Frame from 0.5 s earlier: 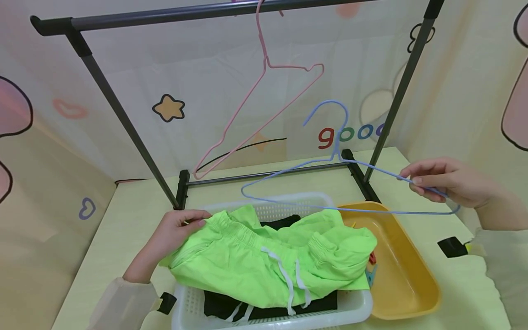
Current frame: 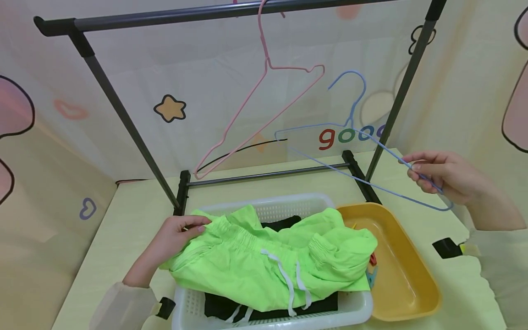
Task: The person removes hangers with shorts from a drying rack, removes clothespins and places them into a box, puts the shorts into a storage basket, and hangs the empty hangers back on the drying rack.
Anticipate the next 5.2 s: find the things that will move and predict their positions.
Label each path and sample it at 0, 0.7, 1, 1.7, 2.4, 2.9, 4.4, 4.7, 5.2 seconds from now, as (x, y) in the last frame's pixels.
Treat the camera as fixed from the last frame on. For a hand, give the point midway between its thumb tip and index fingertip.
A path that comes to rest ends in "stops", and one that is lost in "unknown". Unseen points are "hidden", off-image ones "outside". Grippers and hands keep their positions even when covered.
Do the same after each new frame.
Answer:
blue wire hanger: (353, 140) (369, 107) (374, 98) (393, 79) (388, 74) (387, 78) (379, 86) stops
left hand: (215, 222) (210, 224) (203, 223) (182, 215) (180, 221) (178, 222) (180, 226) (175, 225) (172, 223)
right hand: (401, 167) (407, 147) (412, 139) (431, 123) (421, 114) (419, 120) (359, 193) (349, 206) (338, 208)

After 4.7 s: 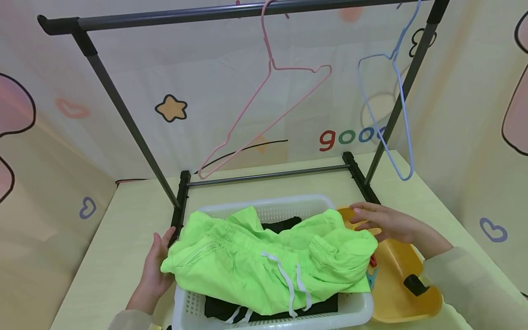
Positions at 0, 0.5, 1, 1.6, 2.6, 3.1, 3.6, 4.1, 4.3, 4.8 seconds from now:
left hand: (176, 225) (172, 224) (169, 224) (168, 224) (187, 221) (222, 236) (241, 254) (249, 266) (251, 270) (253, 277)
right hand: (350, 207) (339, 209) (339, 211) (342, 220) (344, 211) (322, 232) (303, 259) (294, 277) (293, 280) (293, 281)

